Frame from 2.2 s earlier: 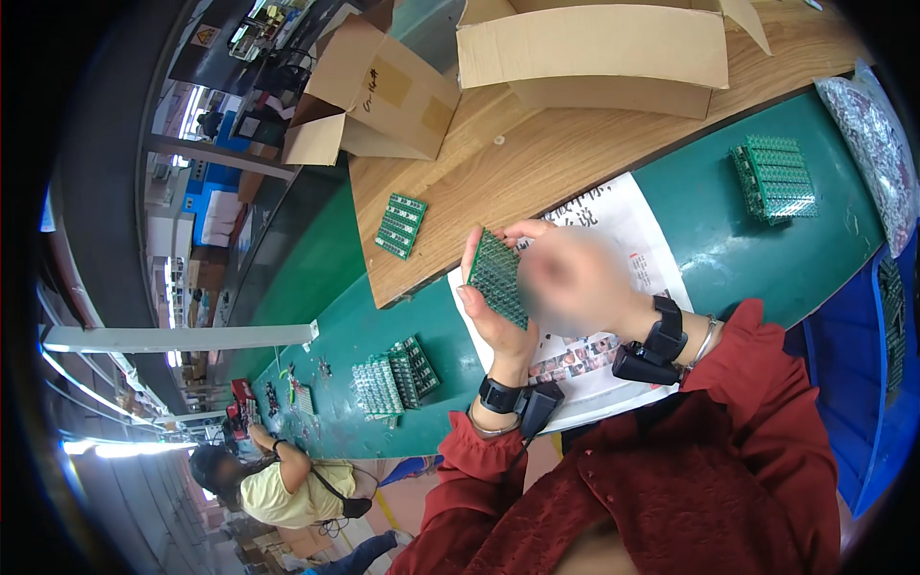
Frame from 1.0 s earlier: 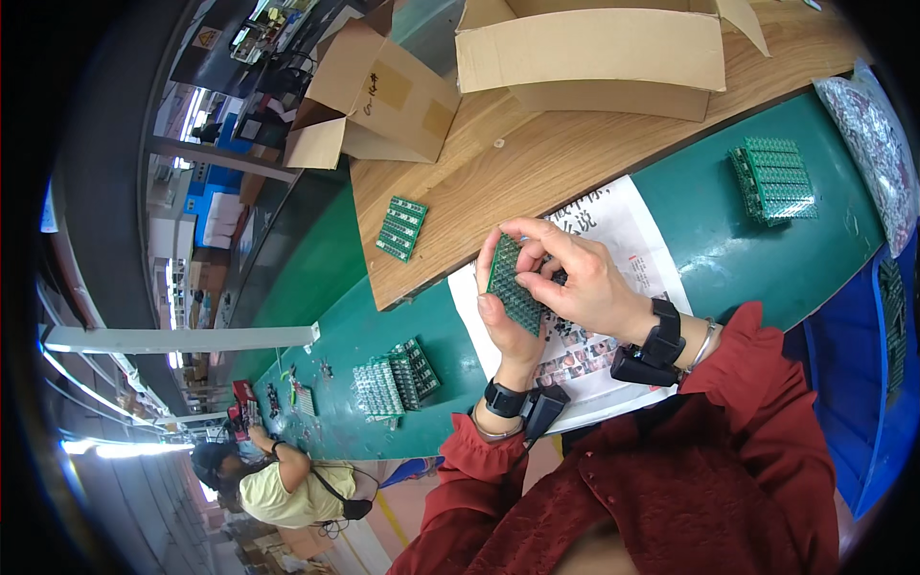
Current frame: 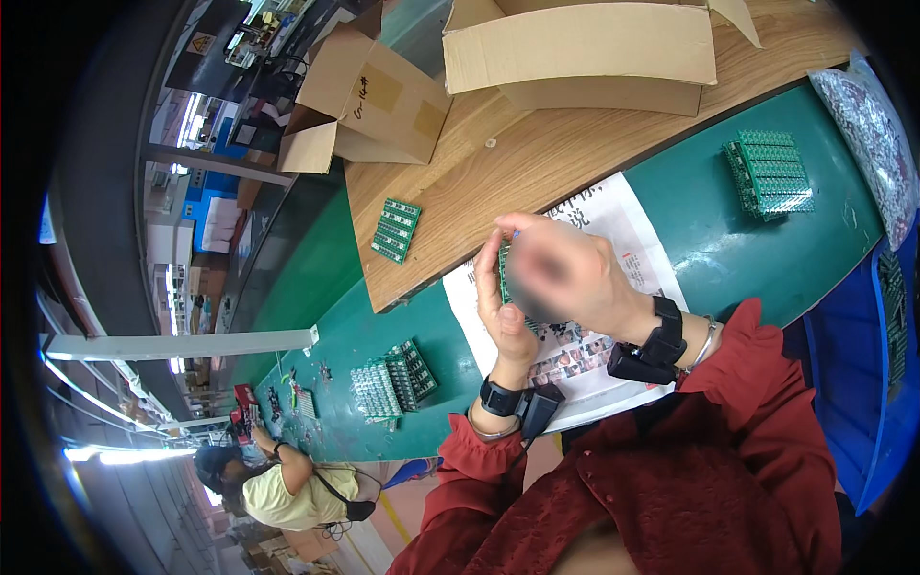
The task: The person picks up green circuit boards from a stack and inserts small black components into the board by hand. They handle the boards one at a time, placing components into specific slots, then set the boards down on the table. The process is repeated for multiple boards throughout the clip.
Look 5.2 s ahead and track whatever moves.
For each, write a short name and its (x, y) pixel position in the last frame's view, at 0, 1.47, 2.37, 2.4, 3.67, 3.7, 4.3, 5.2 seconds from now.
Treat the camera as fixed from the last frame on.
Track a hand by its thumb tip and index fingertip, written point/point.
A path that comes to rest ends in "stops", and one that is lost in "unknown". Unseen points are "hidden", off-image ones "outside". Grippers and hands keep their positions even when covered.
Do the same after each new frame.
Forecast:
green circuit board: (509, 279) (515, 296) (502, 280) (502, 281) (500, 281) (498, 281) (491, 280) (490, 279)
left hand: (516, 320)/(489, 237) (483, 305)/(501, 236) (472, 303)/(486, 236) (462, 300)/(483, 234) (456, 300)/(483, 232) (454, 300)/(482, 232) (443, 294)/(479, 232) (433, 292)/(471, 231)
right hand: (526, 269)/(507, 221) (522, 275)/(496, 239) (527, 277)/(502, 242) (527, 275)/(503, 239) (524, 286)/(505, 255) stops

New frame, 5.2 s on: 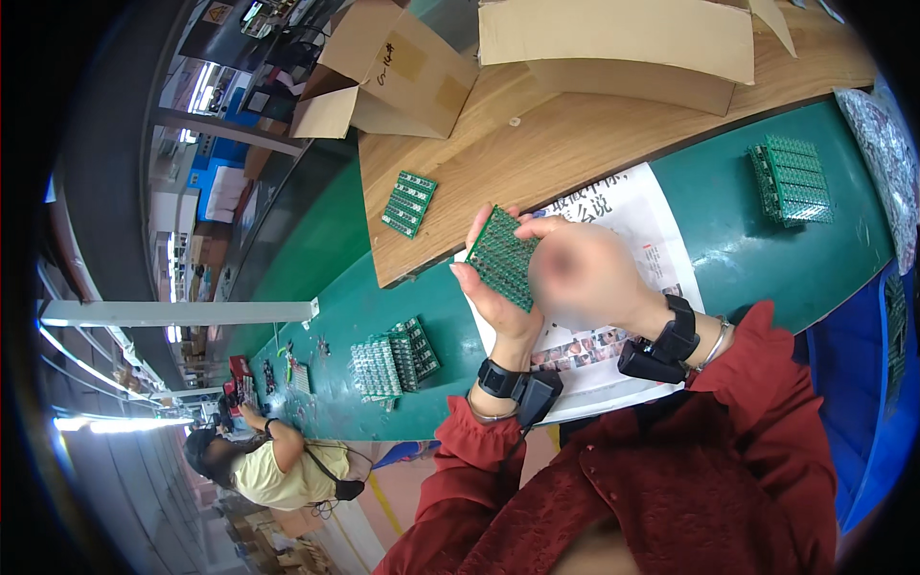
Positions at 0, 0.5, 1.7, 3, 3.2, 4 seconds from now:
green circuit board: (505, 259) (509, 254) (514, 241) (530, 238) stops
left hand: (445, 268)/(487, 209) (451, 261)/(491, 204) (457, 247)/(493, 194) (489, 234)/(516, 191) (489, 239)/(512, 191) (499, 240)/(519, 191)
right hand: (540, 272)/(523, 239) (542, 275)/(526, 242) (547, 275)/(527, 241) (546, 258)/(527, 217) stops

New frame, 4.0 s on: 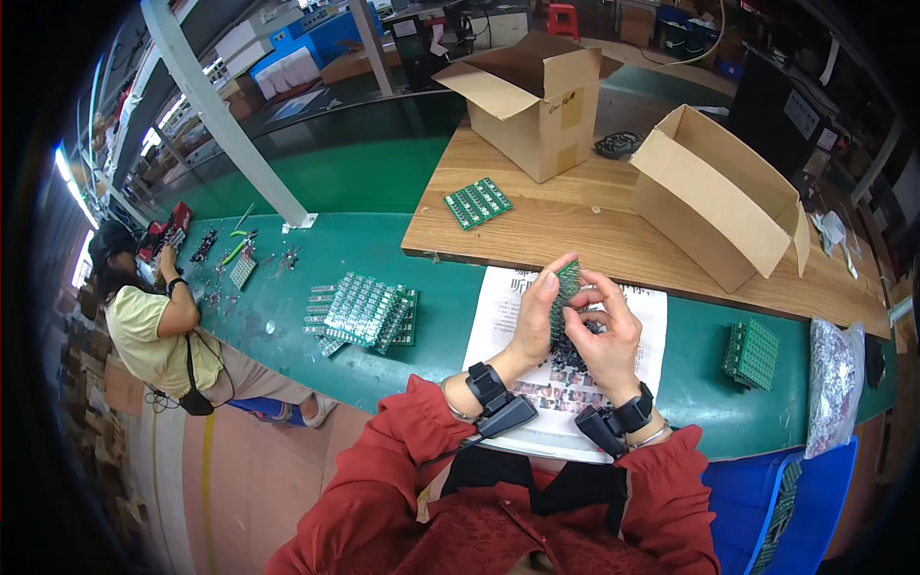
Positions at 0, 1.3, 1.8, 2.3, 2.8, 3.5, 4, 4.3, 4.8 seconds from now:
green circuit board: (563, 296) (565, 304) (567, 304) (564, 318) (561, 320) (557, 311) (556, 305) (555, 301) (549, 295)
left hand: (548, 276)/(571, 256) (552, 283)/(576, 263) (548, 283)/(577, 265) (553, 294)/(576, 268) (553, 293)/(577, 267) (537, 287)/(562, 261) (533, 289)/(557, 258) (531, 285)/(558, 256) (517, 276)/(553, 253)
right hand: (571, 311)/(582, 273) (581, 307)/(597, 273) (584, 302)/(606, 264) (585, 305)/(600, 269) (580, 310)/(589, 284) (570, 310)/(590, 263) (566, 314)/(579, 274) (568, 315)/(583, 268) (557, 319)/(567, 275)

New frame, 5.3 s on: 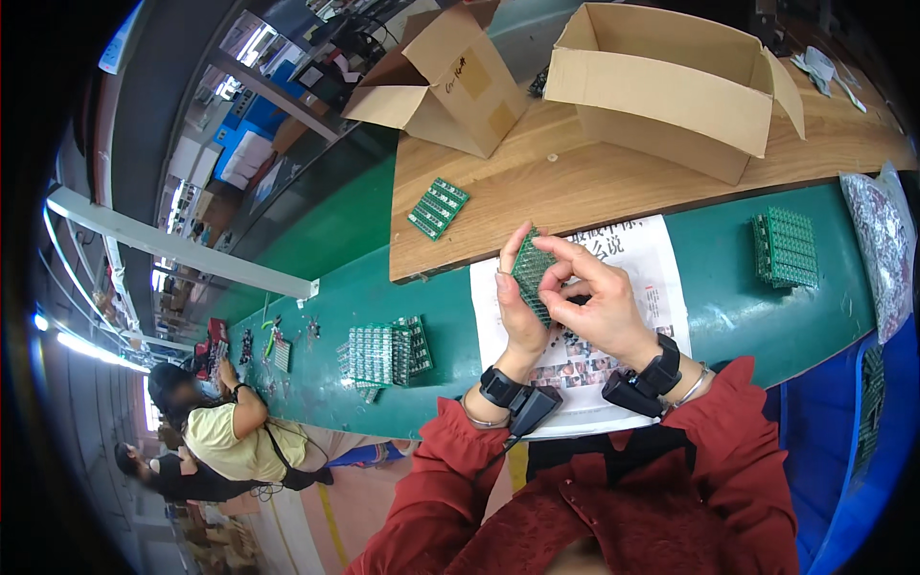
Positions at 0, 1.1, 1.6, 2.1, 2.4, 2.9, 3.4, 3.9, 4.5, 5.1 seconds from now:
green circuit board: (535, 275) (522, 272) (517, 270) (508, 271) (513, 271) (518, 271) (521, 271) (528, 269) (528, 269) (535, 271)
left hand: (488, 275)/(524, 227) (467, 271)/(512, 225) (461, 270)/(505, 225) (453, 269)/(489, 227) (467, 270)/(495, 227) (477, 270)/(497, 227) (493, 271)/(500, 227) (507, 271)/(505, 229) (501, 272)/(506, 228) (520, 279)/(517, 226)
right hand: (551, 293)/(539, 250) (546, 304)/(534, 261) (546, 304)/(532, 264) (550, 306)/(540, 272) (543, 313)/(534, 276) (544, 306)/(540, 267) (546, 304)/(542, 282) (546, 302)/(532, 267) (551, 300)/(535, 254) (552, 296)/(542, 260)

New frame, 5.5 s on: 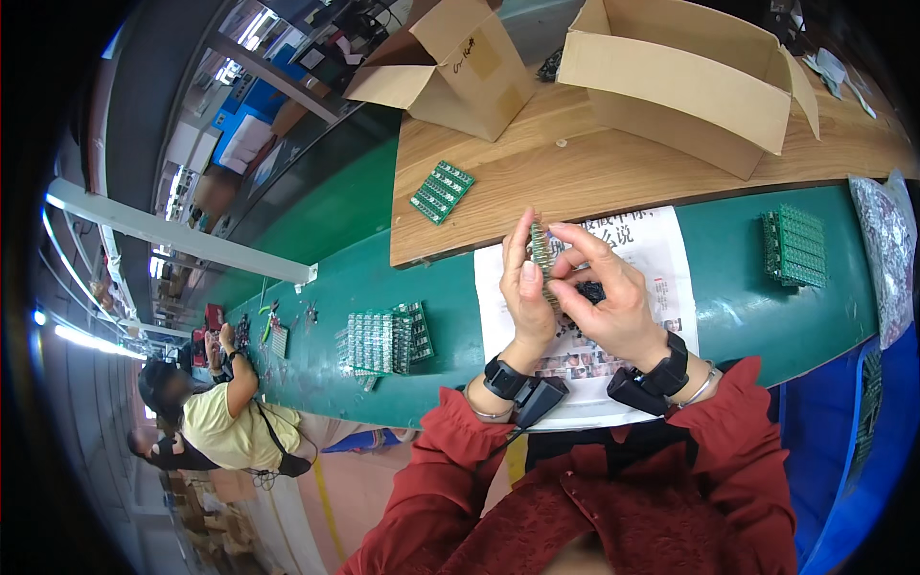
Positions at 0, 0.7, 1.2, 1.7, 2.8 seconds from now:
green circuit board: (542, 263) (538, 262) (545, 256) (530, 255) (594, 237)
left hand: (524, 262)/(521, 214) (519, 265)/(518, 218) (534, 295)/(537, 219) (472, 246)/(511, 207) (544, 248)/(548, 214)
right hand: (560, 282)/(557, 231) (568, 290)/(554, 263) (544, 303)/(520, 274) (563, 281)/(566, 216) (593, 275)/(606, 188)

